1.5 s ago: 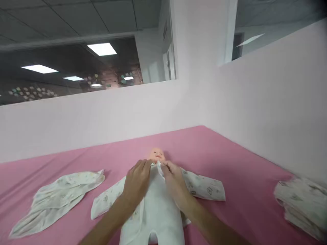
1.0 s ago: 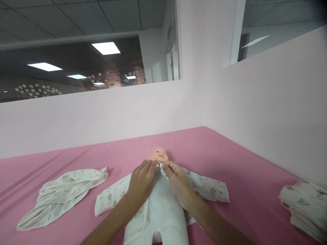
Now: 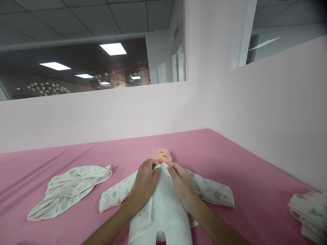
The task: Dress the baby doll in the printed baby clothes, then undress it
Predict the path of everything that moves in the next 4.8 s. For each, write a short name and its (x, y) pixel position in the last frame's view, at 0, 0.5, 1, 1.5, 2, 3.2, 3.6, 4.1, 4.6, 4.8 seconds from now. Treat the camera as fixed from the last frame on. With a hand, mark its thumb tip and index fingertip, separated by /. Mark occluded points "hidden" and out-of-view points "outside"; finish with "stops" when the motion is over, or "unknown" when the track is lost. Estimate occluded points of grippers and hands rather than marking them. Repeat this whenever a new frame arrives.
right hand: (168, 166)/(168, 173) (167, 167)/(165, 173) (169, 166)/(167, 172) (169, 166)/(168, 173) (168, 166)/(165, 171) (168, 167)/(166, 172) (168, 166)/(164, 172) (164, 170)/(158, 175) (165, 176)/(156, 169) (164, 175)/(157, 166)

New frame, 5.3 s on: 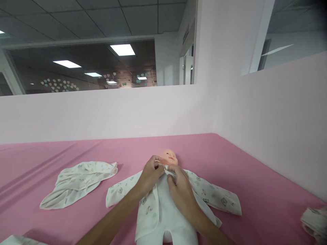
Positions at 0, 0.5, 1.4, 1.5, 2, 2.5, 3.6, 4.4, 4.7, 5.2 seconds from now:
white baby shirt with green print: (167, 186) (168, 181) (172, 179) (173, 180) (172, 180) (171, 179) (170, 182) (173, 181) (172, 183) (169, 184)
left hand: (165, 166)/(164, 163) (150, 172)/(150, 178) (168, 181)/(169, 189) (169, 182)/(169, 191) (167, 186)/(168, 194) (169, 181)/(166, 190) (150, 194)/(149, 201) (160, 200)/(163, 197) (162, 202)/(167, 195) (162, 207)/(167, 212)
right hand: (171, 177)/(166, 169) (178, 184)/(184, 190) (181, 184)/(174, 183) (180, 184)/(173, 180) (176, 193)/(167, 184) (177, 196)/(168, 181) (181, 211)/(172, 206) (184, 194)/(175, 191) (188, 212)/(184, 214) (175, 205)/(169, 207)

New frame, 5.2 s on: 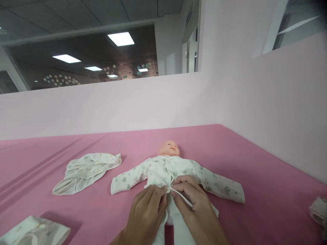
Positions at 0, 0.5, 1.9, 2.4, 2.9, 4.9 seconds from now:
white baby shirt with green print: (169, 173) (169, 175) (168, 174) (169, 175) (168, 175) (177, 163)
left hand: (163, 194)/(167, 199) (164, 198)/(167, 209) (166, 192)/(167, 201) unknown
right hand: (175, 192)/(169, 194) (174, 201)/(168, 200) (176, 209)/(167, 188) (187, 207)/(181, 191) unknown

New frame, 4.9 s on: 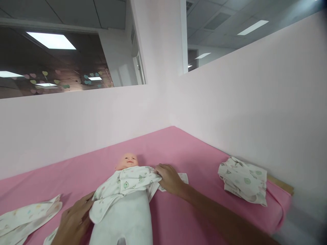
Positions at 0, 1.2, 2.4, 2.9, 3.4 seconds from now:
white baby shirt with green print: (129, 184) (108, 234) stops
white baby garment with yellow print: (25, 220) outside hidden hidden hidden
left hand: (92, 208)/(101, 201) outside/(11, 243) unknown
right hand: (158, 176)/(156, 177) (163, 188)/(166, 186) outside outside outside

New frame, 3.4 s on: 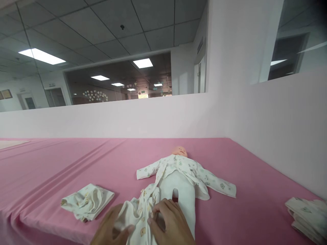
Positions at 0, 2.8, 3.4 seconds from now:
white baby garment with yellow print: (140, 218) (105, 169) (105, 169)
white baby pants with green print: (309, 218) (254, 177) (194, 197)
left hand: (129, 221)/(127, 204) (169, 165)/(169, 158) (169, 165)/(159, 172)
right hand: (155, 220)/(154, 219) (267, 169)/(261, 164) (228, 165)/(226, 166)

